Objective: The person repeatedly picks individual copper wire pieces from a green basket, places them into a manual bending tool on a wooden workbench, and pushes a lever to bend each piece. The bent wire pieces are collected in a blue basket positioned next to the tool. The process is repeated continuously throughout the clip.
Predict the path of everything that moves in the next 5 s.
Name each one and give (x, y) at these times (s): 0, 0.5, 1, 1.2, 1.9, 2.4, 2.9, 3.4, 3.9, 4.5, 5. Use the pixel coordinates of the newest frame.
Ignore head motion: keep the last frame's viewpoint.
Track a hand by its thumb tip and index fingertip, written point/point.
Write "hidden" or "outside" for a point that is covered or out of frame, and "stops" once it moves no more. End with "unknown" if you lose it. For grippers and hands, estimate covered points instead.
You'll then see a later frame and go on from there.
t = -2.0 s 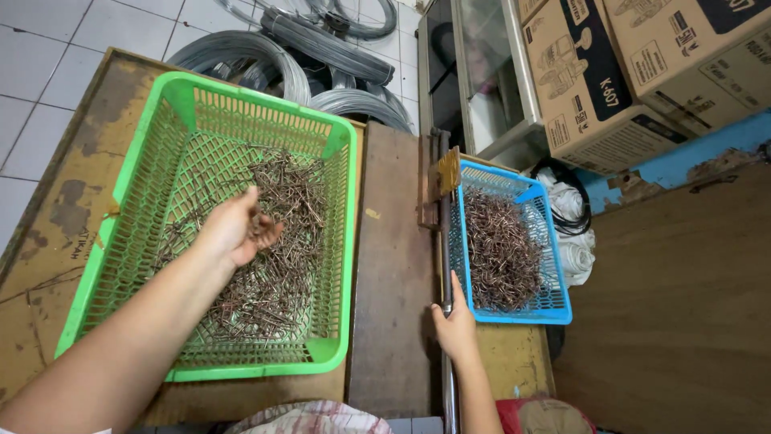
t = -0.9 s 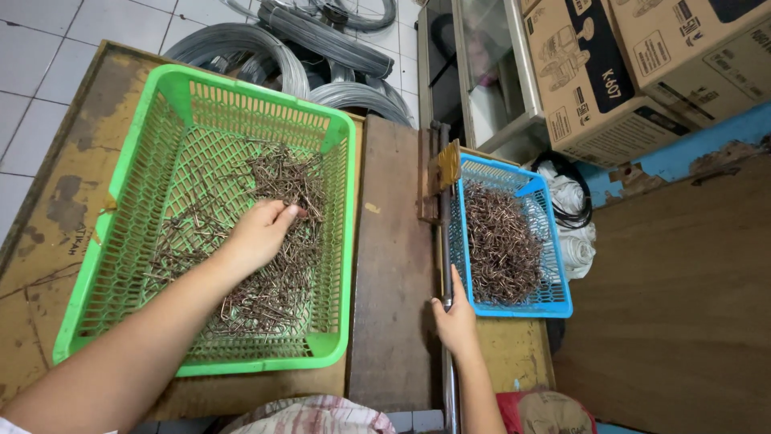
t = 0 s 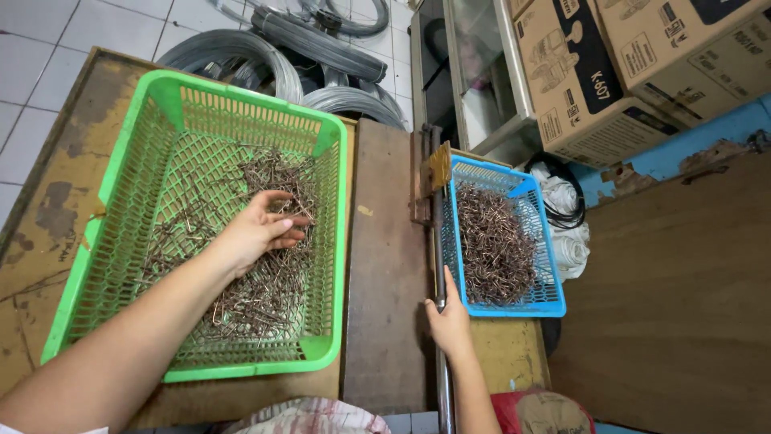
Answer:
long steel lever handle: (440, 286) (437, 283) (440, 280) (455, 278) (456, 277) (448, 280) (441, 279) (437, 287) (435, 292) (430, 289) (424, 289)
copper wire piece: (296, 218) (292, 218) (364, 197) (385, 190) (410, 190) (419, 190) (419, 191) hidden hidden hidden hidden
left hand: (291, 223)/(291, 199) (290, 221)/(288, 218) (341, 209)/(345, 202) (364, 195)/(374, 189) (397, 190)/(403, 185) (406, 191)/(411, 187) (408, 192)/(411, 187) (456, 231)/(464, 202) (476, 286)/(481, 259) stops
right hand: (429, 304)/(446, 268) (425, 302)/(443, 266) (429, 306)/(448, 265) (441, 306)/(457, 261) (445, 302)/(460, 259) (440, 305)/(454, 265) (433, 307)/(449, 267) (424, 309)/(444, 279) (423, 307)/(437, 299) (420, 307)/(434, 299) (420, 302)/(428, 301)

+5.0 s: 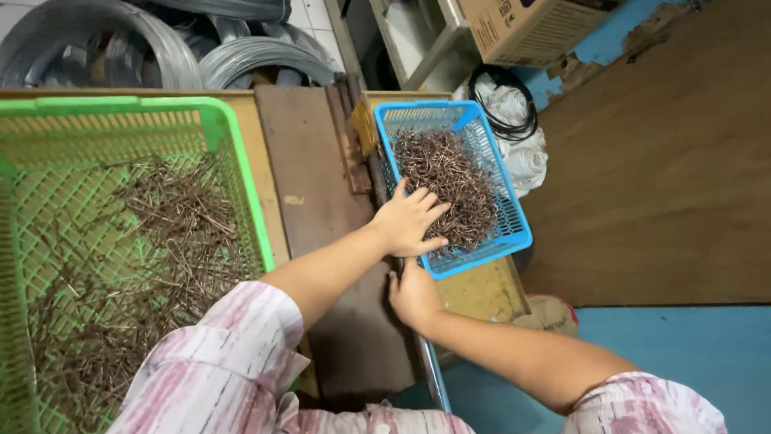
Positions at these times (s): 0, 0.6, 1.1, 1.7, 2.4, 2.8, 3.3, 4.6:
long steel lever handle: (395, 258) (399, 253) (397, 253) (396, 254) (401, 253) (397, 253) (398, 253) (416, 247)
left hand: (446, 243)/(446, 206) (446, 241)/(444, 207) (443, 240)/(442, 207) (440, 239)/(440, 209) (349, 156)/(342, 139) (341, 154)/(339, 149) (343, 154)/(341, 150) (342, 162)/(342, 156)
right hand: (394, 271)/(402, 267) (396, 273)/(404, 265) (396, 273)/(403, 265) (395, 275)/(402, 266) (394, 281)/(404, 232) (391, 283)/(401, 233) (387, 288)/(400, 236) (403, 280)/(419, 222)

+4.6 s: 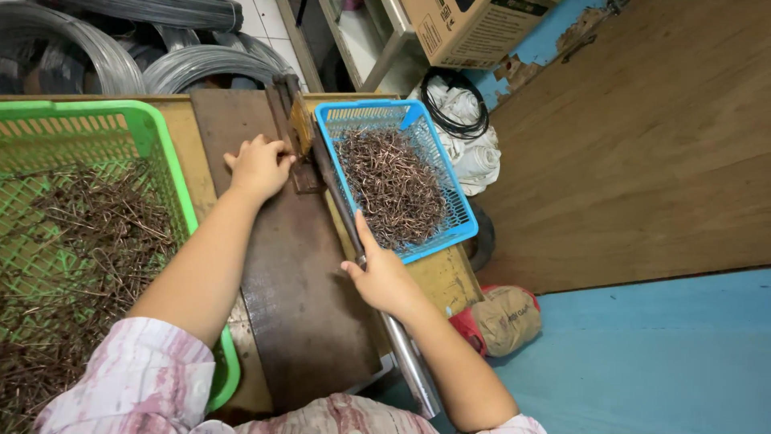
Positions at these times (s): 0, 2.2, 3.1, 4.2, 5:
left hand: (288, 161)/(287, 155) (138, 225)/(101, 228) (217, 254)/(162, 218) (194, 263)/(177, 209) (176, 264)/(161, 231)
right hand: (343, 268)/(357, 211) (339, 271)/(351, 226) (354, 257)/(362, 215) stops

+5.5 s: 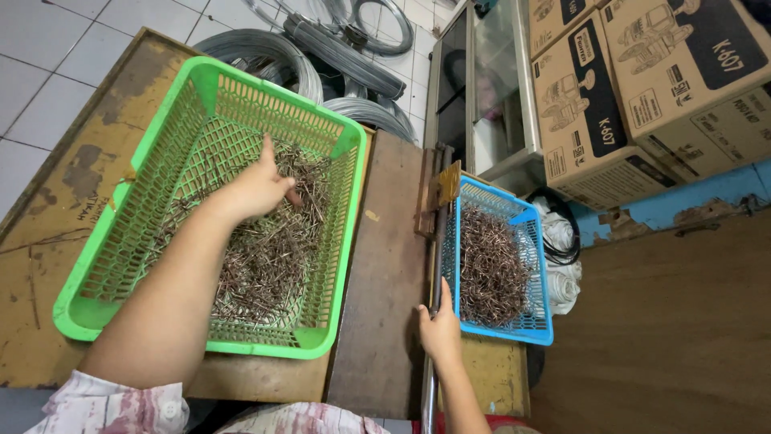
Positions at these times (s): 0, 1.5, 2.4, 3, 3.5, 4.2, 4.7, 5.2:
long steel lever handle: (435, 297) (452, 293) (451, 293) (442, 290) (438, 292) (434, 308) (431, 307) (424, 307)
copper wire piece: (293, 189) (400, 200) (412, 204) (422, 206) (423, 205) (435, 210) hidden hidden
left hand: (296, 184)/(265, 133) (384, 196)/(387, 201) (405, 204)/(412, 198) (412, 205)/(417, 199) (413, 204)/(419, 199) (481, 303)/(487, 275) (481, 302)/(488, 276) (474, 307)/(489, 282)
right hand: (423, 308)/(443, 278) (439, 312)/(458, 276) (439, 313)/(458, 277) (431, 316)/(450, 279) (427, 317)/(446, 281) (417, 318)/(435, 308) (417, 320)/(430, 315) (412, 318)/(423, 316)

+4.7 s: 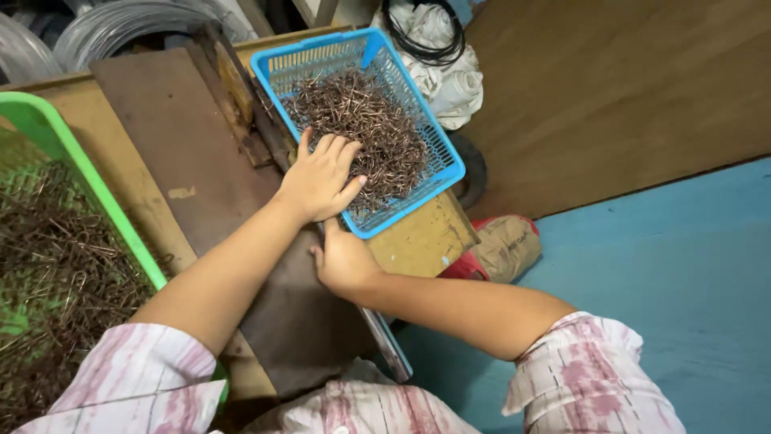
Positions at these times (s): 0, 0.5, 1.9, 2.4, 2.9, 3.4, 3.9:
long steel lever handle: (320, 222) (318, 223) (324, 214) (317, 219) stops
copper wire piece: hidden hidden (259, 162) (258, 195) hidden hidden hidden
left hand: (365, 181)/(358, 146) (364, 188)/(363, 150) (246, 178)/(241, 180) (244, 207)/(237, 201) (279, 211)/(242, 131) (207, 258)/(136, 194) unknown
right hand: (313, 247)/(327, 228) (315, 240)/(325, 229) (323, 245)/(320, 185) (320, 250)/(321, 197) (318, 245)/(317, 195) stops

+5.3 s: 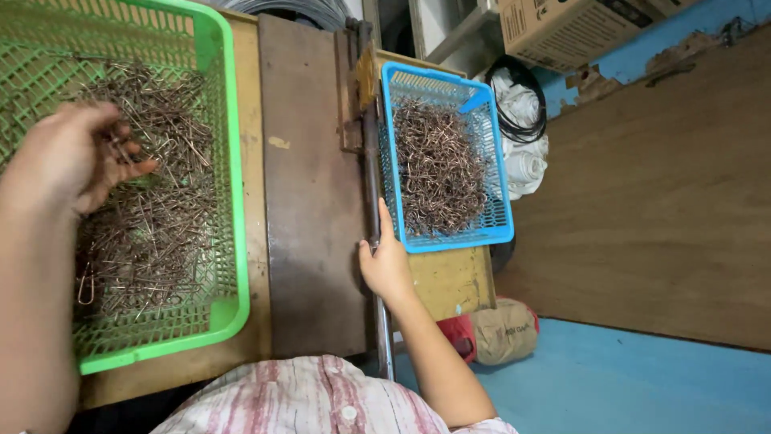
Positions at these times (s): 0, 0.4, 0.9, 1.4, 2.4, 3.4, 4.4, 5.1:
long steel lever handle: (375, 217) (375, 216) (392, 212) (396, 212) (392, 217) (385, 216) (380, 229) (381, 228)
copper wire piece: (123, 142) (171, 110) (306, 121) (326, 103) (341, 112) (357, 111) (378, 112) (378, 112)
left hand: (103, 107)/(115, 106) (165, 134)/(159, 116) (265, 131)/(282, 120) (280, 104)/(294, 99) (323, 115)/(332, 107) (333, 111)/(344, 102) (437, 211)/(438, 174) (431, 215)/(436, 179)
right hand: (365, 243)/(382, 198) (363, 244)/(383, 198) (379, 241)/(396, 188) (386, 243)/(401, 190) (385, 246)/(399, 193) (376, 249)/(391, 199) (366, 244)/(382, 230) (369, 244)/(381, 239)

